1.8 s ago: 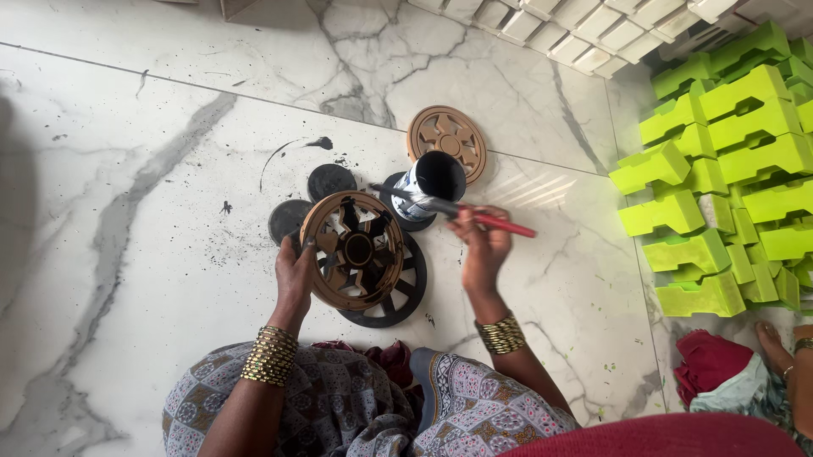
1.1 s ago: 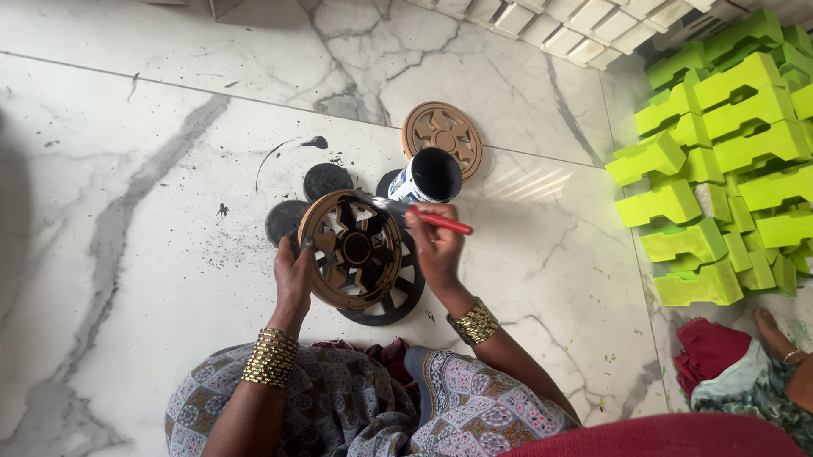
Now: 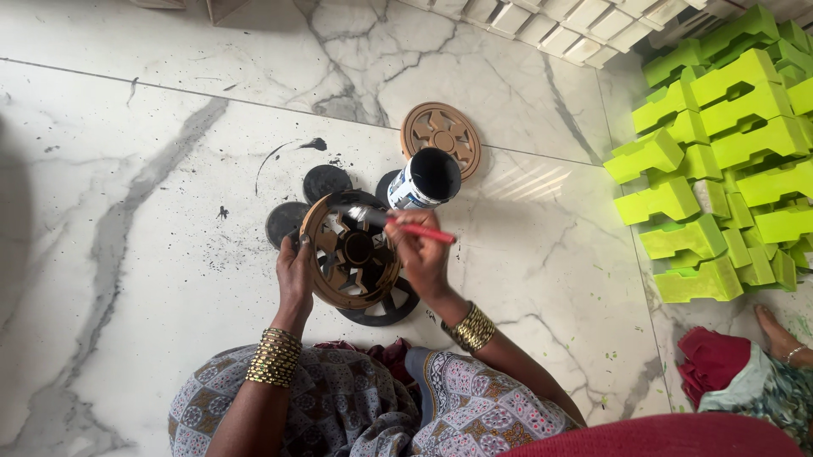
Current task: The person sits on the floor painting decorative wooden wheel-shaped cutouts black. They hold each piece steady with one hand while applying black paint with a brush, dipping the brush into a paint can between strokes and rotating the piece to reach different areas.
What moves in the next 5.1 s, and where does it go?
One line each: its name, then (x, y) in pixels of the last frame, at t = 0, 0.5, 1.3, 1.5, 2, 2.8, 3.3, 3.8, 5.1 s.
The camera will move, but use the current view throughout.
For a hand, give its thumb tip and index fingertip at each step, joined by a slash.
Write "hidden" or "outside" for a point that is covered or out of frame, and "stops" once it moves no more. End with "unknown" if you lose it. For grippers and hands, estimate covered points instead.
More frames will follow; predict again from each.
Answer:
red-handled paintbrush: (394, 225) (433, 217) (453, 224) (432, 218) (433, 229) (485, 186) (474, 191) (491, 208) (392, 222)
right hand: (391, 227)/(398, 222) (428, 215)/(437, 211) (451, 224)/(460, 221) (428, 218)/(436, 214) (428, 227)/(438, 224) (484, 187)/(497, 183) (472, 192)/(480, 189) (517, 210)/(513, 213) (396, 229)/(407, 219)

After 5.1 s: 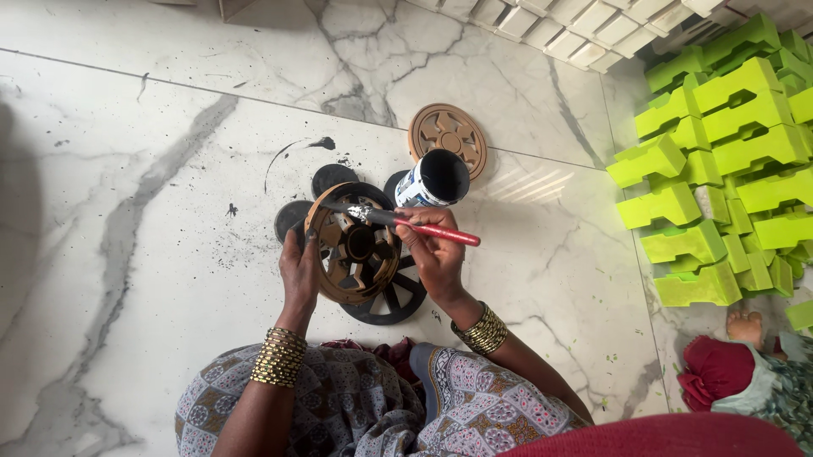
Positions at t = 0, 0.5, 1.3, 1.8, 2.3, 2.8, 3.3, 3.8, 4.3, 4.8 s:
red-handled paintbrush: (400, 222) (397, 231) (440, 211) (426, 216) (399, 228) (396, 254) (401, 259) (451, 225) (511, 201) (478, 196)
left hand: (313, 235)/(315, 228) (319, 239)/(318, 230) (311, 234)/(314, 223) (309, 232)/(314, 220) (275, 229)/(297, 218) (255, 234)/(307, 212) (259, 235)/(311, 215) (340, 284)/(322, 235) (306, 245)/(304, 231) (315, 252)/(310, 234)
right hand: (404, 229)/(415, 220) (403, 241)/(414, 230) (438, 214)/(448, 209) (427, 220)/(437, 214) (402, 235)/(411, 227) (399, 264)/(408, 254) (404, 266)/(414, 257) (462, 228)/(473, 222) (514, 200)/(526, 199) (475, 196)/(484, 193)

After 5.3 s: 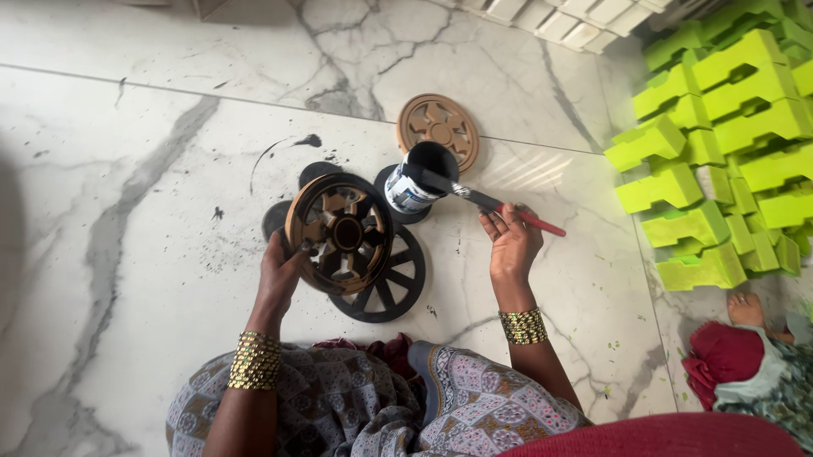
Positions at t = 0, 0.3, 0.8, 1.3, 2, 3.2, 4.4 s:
red-handled paintbrush: (493, 204) (427, 209) (407, 204) (419, 213) (482, 200) (494, 205) (417, 238)
right hand: (511, 207)/(514, 208) (434, 214)/(443, 208) (406, 210)/(417, 203) (419, 222)/(428, 216) (474, 204)/(486, 201) (514, 207)/(511, 209) (422, 240)/(431, 234)

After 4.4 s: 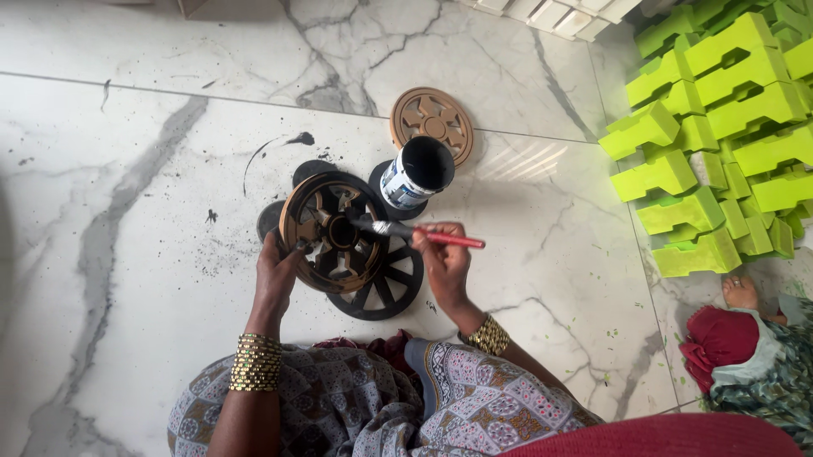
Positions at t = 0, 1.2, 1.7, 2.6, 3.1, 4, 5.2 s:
partly black-painted wooden wheel: (337, 232) (344, 230) (343, 231) (347, 231) (349, 231) (355, 232) (360, 231)
red-handled paintbrush: (414, 234) (402, 227) (426, 225) (391, 230) (412, 222) (407, 206) (441, 204)
left hand: (300, 248)/(295, 235) (311, 247)/(302, 236) (309, 247)/(302, 235) (313, 247)/(307, 234) (316, 246)/(308, 228) (324, 246)/(314, 219) (328, 249)/(318, 222)
right hand: (419, 236)/(428, 229) (396, 235)/(409, 231) (424, 239)/(436, 236) (402, 242)/(399, 245) (406, 231)/(414, 226) (403, 215)/(414, 207) (436, 201)/(452, 199)

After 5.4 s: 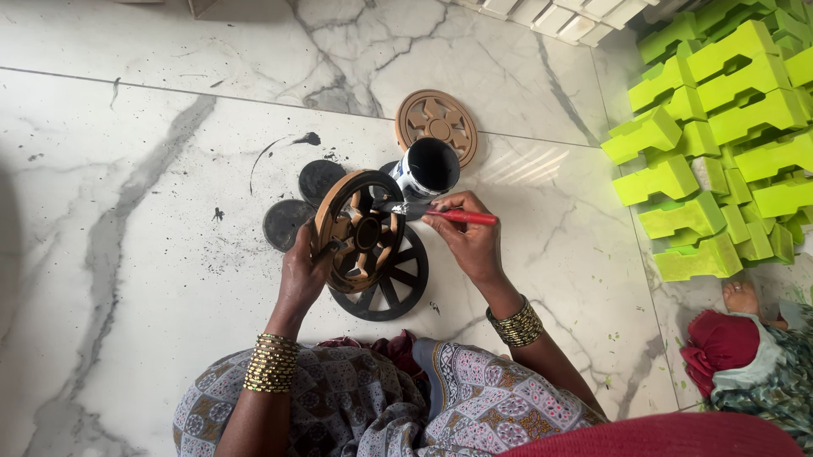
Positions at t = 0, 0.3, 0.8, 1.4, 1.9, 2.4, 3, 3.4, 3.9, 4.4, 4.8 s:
red-handled paintbrush: (434, 212) (437, 219) (431, 205) (440, 193) (423, 225) (420, 225) (427, 223) (424, 229) (436, 221) (431, 231) (458, 229)
right hand: (428, 215)/(441, 209) (425, 219)/(438, 214) (420, 204)/(434, 202) (432, 189)/(442, 190) (419, 233)/(426, 226) (419, 237)/(423, 231) (423, 234)/(429, 230) (421, 238)/(426, 234) (428, 226)/(433, 224) (427, 238)/(433, 235) (454, 236)/(459, 234)

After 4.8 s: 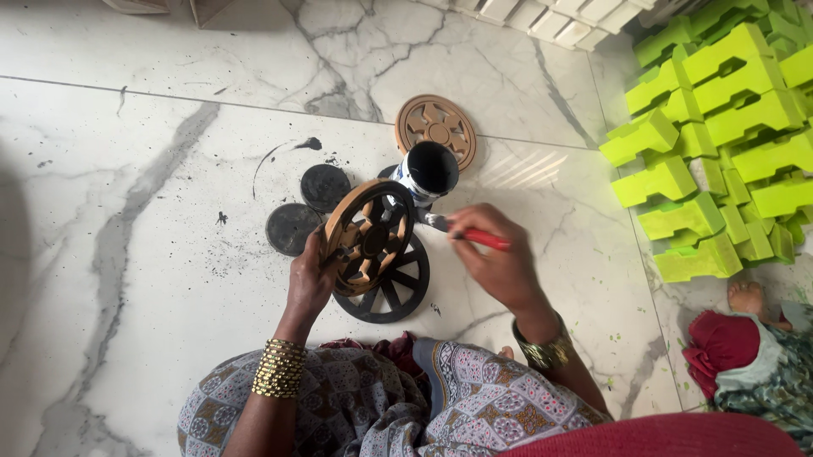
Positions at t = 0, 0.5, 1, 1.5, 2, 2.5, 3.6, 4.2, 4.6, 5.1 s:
red-handled paintbrush: (457, 230) (485, 188) (482, 185) (507, 202) (457, 227) (434, 247) (470, 216) (459, 225) (433, 247) (431, 255)
right hand: (454, 237)/(459, 235) (481, 185)/(492, 183) (481, 182)/(489, 180) (538, 203)/(535, 207) (463, 232)/(473, 226) (432, 257)/(440, 256) (475, 210)/(486, 208) (470, 222)/(479, 220) (430, 256)/(438, 254) (424, 263)/(431, 258)

